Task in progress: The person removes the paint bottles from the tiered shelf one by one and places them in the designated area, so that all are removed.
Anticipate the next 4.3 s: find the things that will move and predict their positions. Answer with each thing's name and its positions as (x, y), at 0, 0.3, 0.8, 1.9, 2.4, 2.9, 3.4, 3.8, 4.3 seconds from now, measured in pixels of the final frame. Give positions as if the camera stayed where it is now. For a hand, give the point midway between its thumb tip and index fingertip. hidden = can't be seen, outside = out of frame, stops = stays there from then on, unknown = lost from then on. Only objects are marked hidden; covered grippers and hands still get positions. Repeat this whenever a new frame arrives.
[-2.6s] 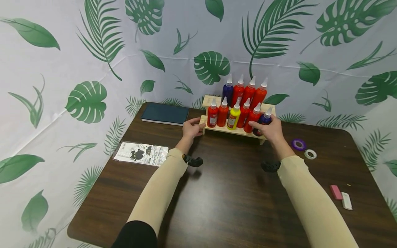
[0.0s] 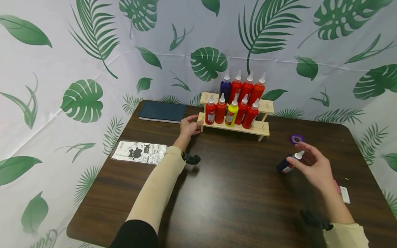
red paint bottle: (251, 116) (251, 116) (251, 116) (268, 137) (270, 146) stops
right hand: (295, 150) (292, 127) (256, 113) (269, 137) (272, 147) (275, 146) (279, 125) (253, 111) (246, 110)

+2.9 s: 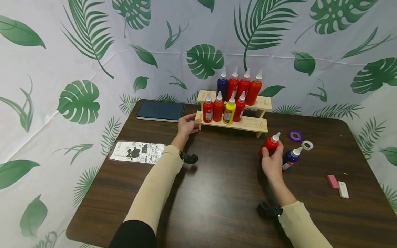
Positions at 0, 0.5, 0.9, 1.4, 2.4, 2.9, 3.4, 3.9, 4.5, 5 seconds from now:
red paint bottle: (239, 109) (239, 109) (239, 109) (239, 108) (245, 115) (268, 159) (298, 173) (300, 170) stops
right hand: (273, 143) (276, 122) (251, 109) (244, 108) (248, 115) (271, 158) (304, 172) (306, 169) (309, 144) (240, 114)

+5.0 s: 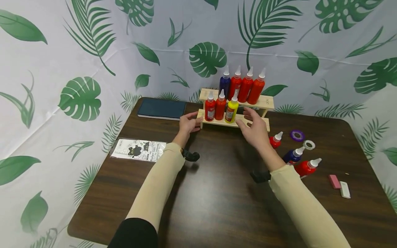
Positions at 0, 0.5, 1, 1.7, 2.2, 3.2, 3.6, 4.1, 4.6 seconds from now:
yellow paint bottle: (231, 110) (232, 109) (235, 116) (260, 149) (269, 156) stops
right hand: (243, 113) (235, 106) (237, 113) (263, 147) (273, 154) (276, 140) (232, 119) (224, 107) (222, 108)

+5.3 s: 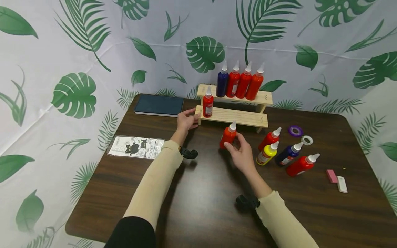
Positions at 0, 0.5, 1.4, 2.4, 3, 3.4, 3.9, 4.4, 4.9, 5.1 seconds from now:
orange paint bottle: (228, 136) (262, 168) (280, 165) stops
red paint bottle: (208, 105) (208, 105) (208, 105) (208, 105) (208, 104) (208, 105) (222, 126) (256, 171) (294, 180) (296, 179)
right hand: (230, 138) (262, 169) (281, 166) (243, 144) (211, 103) (210, 104) (224, 126) (258, 170) (297, 180) (300, 179)

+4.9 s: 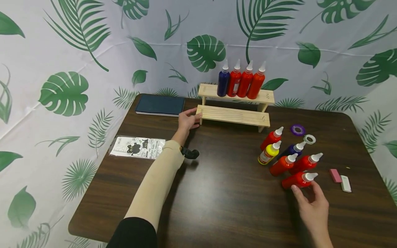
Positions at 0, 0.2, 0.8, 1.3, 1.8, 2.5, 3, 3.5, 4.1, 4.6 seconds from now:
orange paint bottle: (256, 85) (256, 85) (256, 85) (256, 85) (256, 85) (256, 83) (259, 86) (250, 114) (248, 137) (249, 138)
right hand: (300, 180) (303, 179) (304, 176) (323, 151) (272, 93) (260, 80) (261, 83) (252, 113) (250, 135) (252, 136)

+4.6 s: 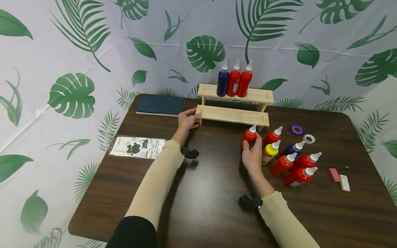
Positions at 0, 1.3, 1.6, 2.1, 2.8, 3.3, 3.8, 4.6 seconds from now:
red paint bottle: (244, 83) (244, 83) (244, 82) (247, 85) (256, 119) (249, 150) stops
right hand: (251, 136) (253, 76) (247, 75) (252, 77) (263, 113) (253, 147) (252, 149) (260, 127)

